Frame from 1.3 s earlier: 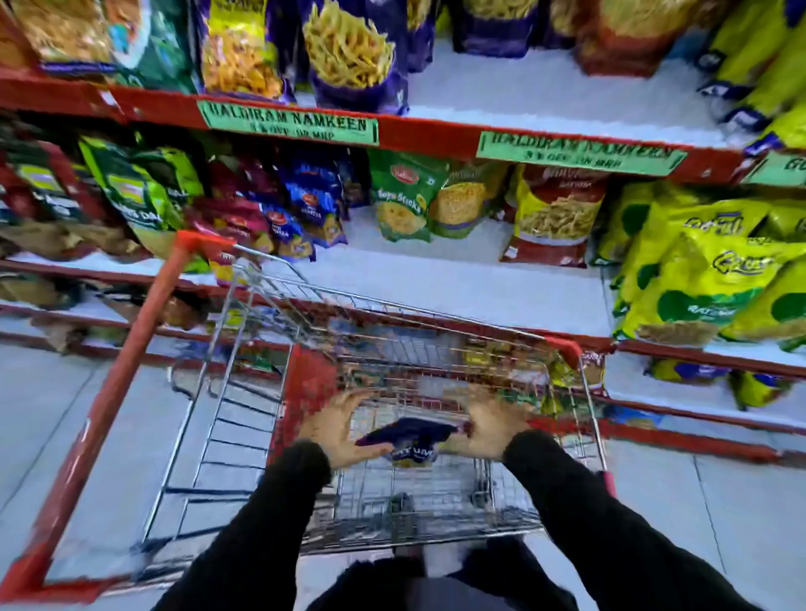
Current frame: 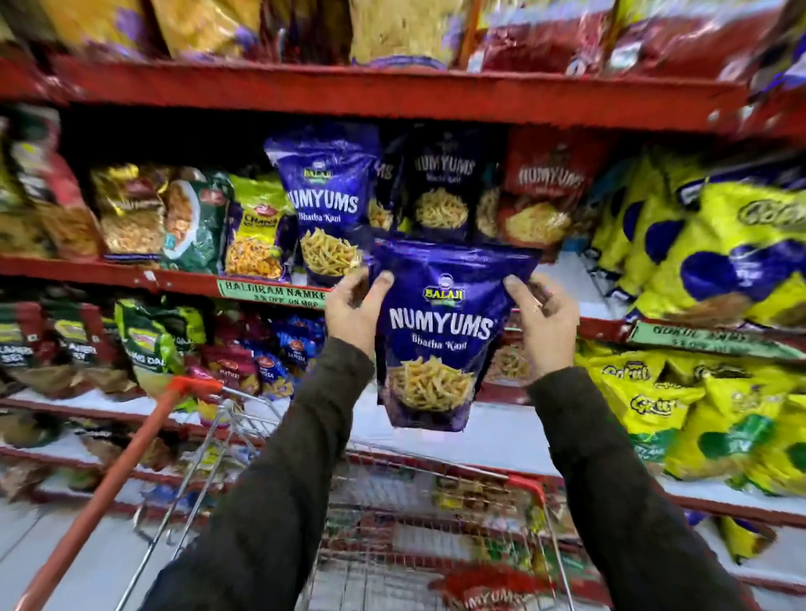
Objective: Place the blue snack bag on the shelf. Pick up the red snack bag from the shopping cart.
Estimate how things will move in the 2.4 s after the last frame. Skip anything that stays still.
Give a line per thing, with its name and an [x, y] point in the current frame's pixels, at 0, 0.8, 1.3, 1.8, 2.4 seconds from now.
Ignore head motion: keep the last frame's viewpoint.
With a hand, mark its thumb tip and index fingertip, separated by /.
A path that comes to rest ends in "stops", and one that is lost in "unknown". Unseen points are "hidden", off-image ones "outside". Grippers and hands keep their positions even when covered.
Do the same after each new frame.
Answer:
blue Numyums snack bag: [440, 334] [453, 212] [446, 214] [437, 226] [432, 213]
left hand: [392, 279]/[384, 283] [417, 159]/[411, 167] [408, 210]/[406, 228] [395, 231]/[389, 245] [416, 447]/[428, 433]
right hand: [505, 281]/[506, 284] [500, 165]/[505, 170] [488, 205]/[477, 228] [468, 250]/[459, 254] [503, 466]/[505, 450]

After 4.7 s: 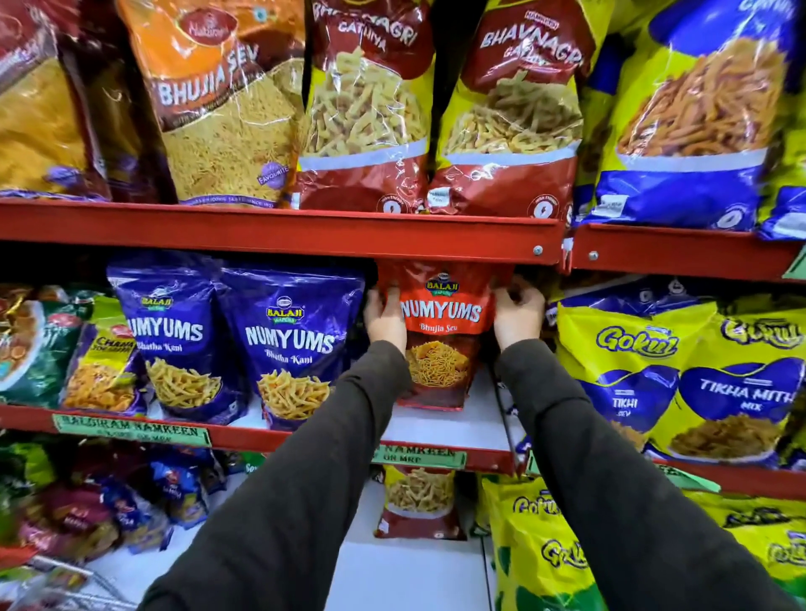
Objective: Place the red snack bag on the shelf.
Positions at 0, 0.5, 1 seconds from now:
red Numyums snack bag: [440, 330] [438, 331] [438, 353]
left hand: [397, 288]/[388, 284] [395, 333]/[396, 344] [389, 373]/[389, 375]
right hand: [490, 287]/[496, 279] [472, 329]/[467, 336] [473, 381]/[467, 374]

